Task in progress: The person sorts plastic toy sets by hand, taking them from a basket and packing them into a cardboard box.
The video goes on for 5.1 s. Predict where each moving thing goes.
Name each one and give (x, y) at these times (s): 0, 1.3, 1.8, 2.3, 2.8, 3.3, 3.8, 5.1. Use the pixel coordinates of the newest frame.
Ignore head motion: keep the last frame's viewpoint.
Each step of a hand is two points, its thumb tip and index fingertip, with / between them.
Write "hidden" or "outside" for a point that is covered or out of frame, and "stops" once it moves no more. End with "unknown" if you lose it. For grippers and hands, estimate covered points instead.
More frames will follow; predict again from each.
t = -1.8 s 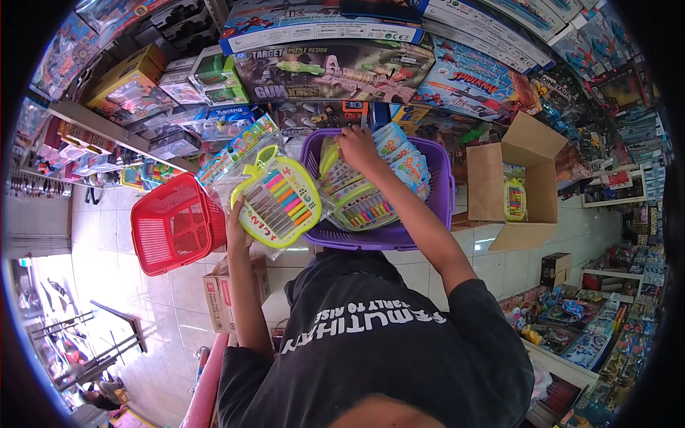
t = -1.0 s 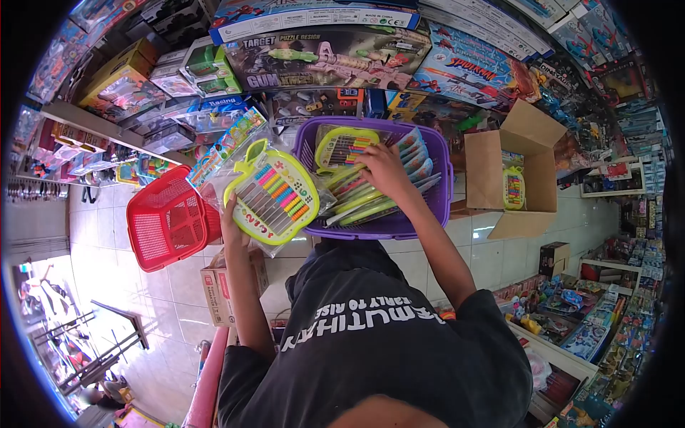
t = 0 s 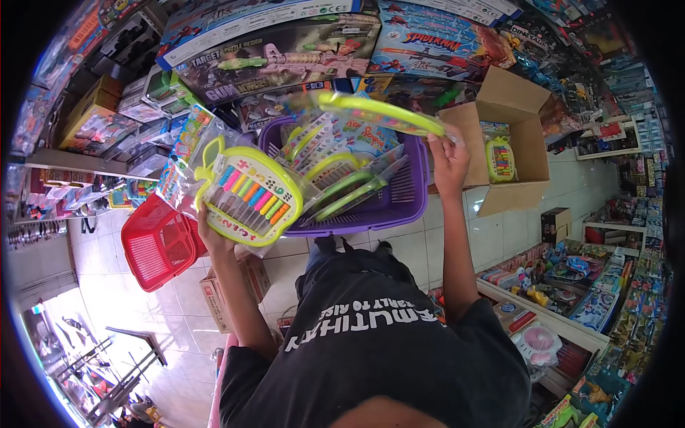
bagged yellow-green apple abacus: (248, 197) (471, 215) (473, 161) (461, 150) (473, 151) (510, 146) (501, 161) (501, 159)
bagged yellow-green apple abacus: (380, 113) (517, 205) (530, 156) (494, 154) (470, 157) (474, 156) (479, 156) (485, 153)
left hand: (201, 206)/(212, 188) (461, 195)/(464, 191) (457, 140)/(462, 142) (444, 134)/(446, 131) (457, 134)/(459, 131) (500, 124)/(498, 125) (497, 142)/(483, 145) (496, 161)/(494, 152)
right hand: (431, 136)/(435, 126) (515, 223)/(515, 209) (537, 168)/(534, 156) (505, 156)/(496, 147) (482, 167)/(484, 169) (529, 130)/(518, 139) (513, 154)/(513, 151) (503, 162)/(504, 152)

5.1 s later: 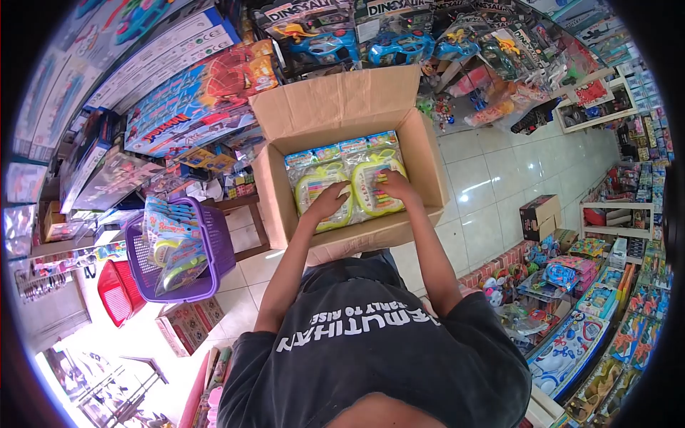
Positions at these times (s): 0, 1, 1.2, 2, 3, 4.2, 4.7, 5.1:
bagged yellow-green apple abacus: hidden hidden hidden (133, 256) (136, 236) (116, 245) (87, 237) (100, 235)
left hand: (346, 198)/(348, 184) (301, 301)/(301, 297) (288, 311)/(289, 308) (193, 330)/(199, 325) (132, 236)/(129, 228) (117, 243)/(114, 236) (81, 265)/(79, 258) (103, 269)/(100, 259)
right hand: (374, 189)/(383, 173) (351, 300)/(353, 299) (347, 310)/(349, 310) (207, 326)/(209, 324) (141, 237)/(137, 230) (110, 245)/(108, 240) (122, 277)/(126, 269) (114, 246)/(116, 238)

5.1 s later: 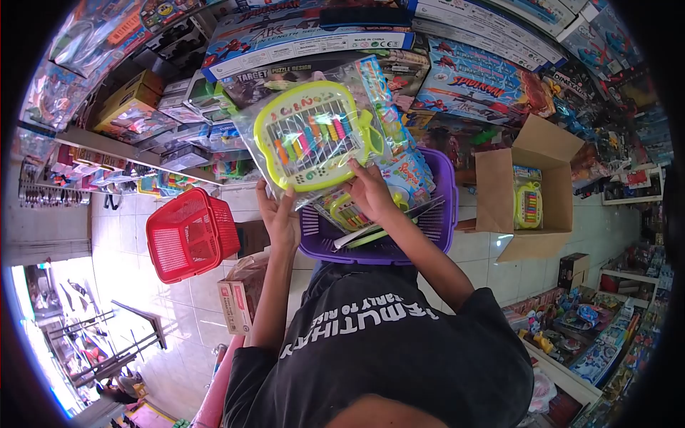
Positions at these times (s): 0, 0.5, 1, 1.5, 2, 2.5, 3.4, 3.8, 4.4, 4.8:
bagged yellow-green apple abacus: (312, 136) (328, 200) (317, 218) (321, 225) (394, 241) (480, 278) (547, 239) (573, 201) (523, 198) (503, 202)
green apple abacus on backing card: (371, 234) (383, 229) (394, 224) (404, 229) (467, 237) (496, 251) (515, 188) (493, 137) (467, 136) (460, 147)
left hand: (290, 189)/(269, 172) (266, 189)/(287, 173) (283, 207)/(287, 196) (296, 217)/(298, 204) (365, 218)/(373, 213) (464, 253)/(467, 248) (525, 226)/(523, 220) (514, 170)/(512, 167) (489, 164)/(490, 162) (488, 182)/(486, 175)
right hand: (355, 162)/(345, 154) (375, 184)/(362, 179) (407, 227)/(414, 224) (410, 237)/(419, 246) (481, 276)/(510, 264) (535, 290)/(538, 278) (552, 244)/(560, 239) (580, 214)/(583, 208) (530, 192)/(532, 188) (509, 197)/(512, 192)

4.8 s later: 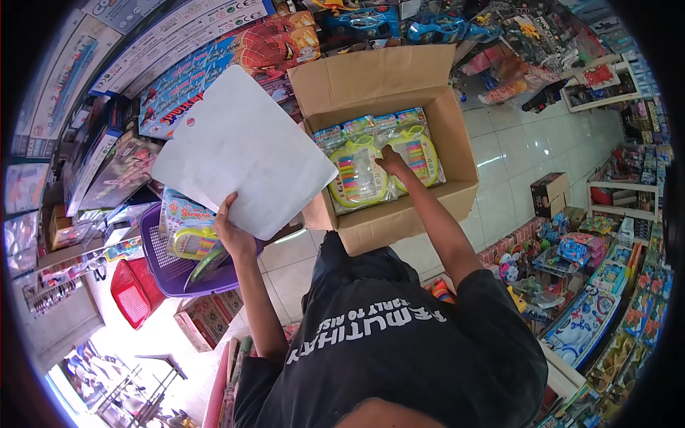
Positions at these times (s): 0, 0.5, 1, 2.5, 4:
green apple abacus on backing card: (244, 153) (272, 168) (398, 134) (402, 159) (396, 159)
left hand: (221, 209)/(235, 193) (254, 228)/(265, 211) (361, 162)/(360, 155) (382, 158)/(372, 149) (375, 165)/(352, 142)
right hand: (374, 160)/(381, 151) (372, 159)/(382, 153) (405, 165)/(396, 152) (415, 148)/(421, 137) (393, 130)/(384, 118)

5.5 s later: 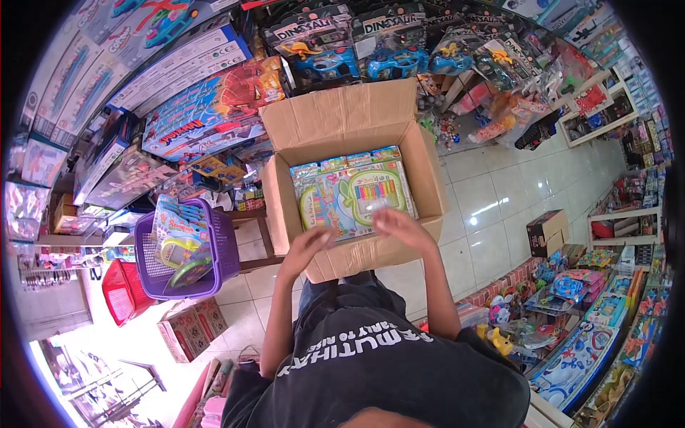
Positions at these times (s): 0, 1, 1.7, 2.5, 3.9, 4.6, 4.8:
green apple abacus on backing card: (190, 272) (190, 272) (194, 266) (183, 258) (142, 249) (139, 252) (132, 248)
left hand: (327, 237)/(333, 233) (246, 324)/(250, 320) (166, 287)/(161, 278) (147, 271)/(148, 261) (119, 273)/(122, 263) (127, 290)/(125, 272) (126, 293)/(123, 274)
right hand: (380, 225)/(372, 220) (269, 305)/(271, 304) (196, 262)/(187, 251) (181, 224)/(186, 223) (123, 280)/(125, 271) (117, 286)/(111, 278) (121, 299)/(111, 295)

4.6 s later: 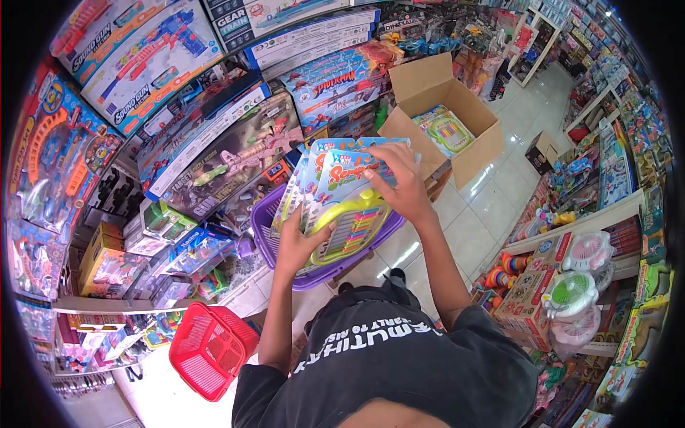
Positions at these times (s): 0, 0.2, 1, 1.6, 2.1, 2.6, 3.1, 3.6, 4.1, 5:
yellow apple abacus on backing card: (351, 207) (374, 187) (483, 186) (494, 149) (477, 79) (459, 117) (449, 133) (445, 135) (458, 123) (470, 136)
green apple abacus on backing card: (307, 203) (308, 190) (390, 172) (427, 166) (390, 150) (384, 167) (390, 172) (391, 170) (403, 151) (425, 135)
left hand: (332, 227)/(321, 205) (350, 213)/(336, 192) (465, 183)/(459, 180) (441, 140)/(445, 143) (394, 131)/(398, 132) (402, 151)/(402, 148) (426, 155)/(418, 153) (430, 152)/(421, 149) (440, 132)/(432, 131) (436, 130)/(429, 132)
right hand: (370, 172)/(372, 153) (409, 160)/(418, 136) (503, 191)/(502, 183) (515, 150)/(514, 144) (496, 85)/(496, 80) (460, 109)/(450, 104) (444, 125)/(432, 124) (440, 131)/(426, 121) (449, 122)/(441, 114) (457, 102)/(450, 94)

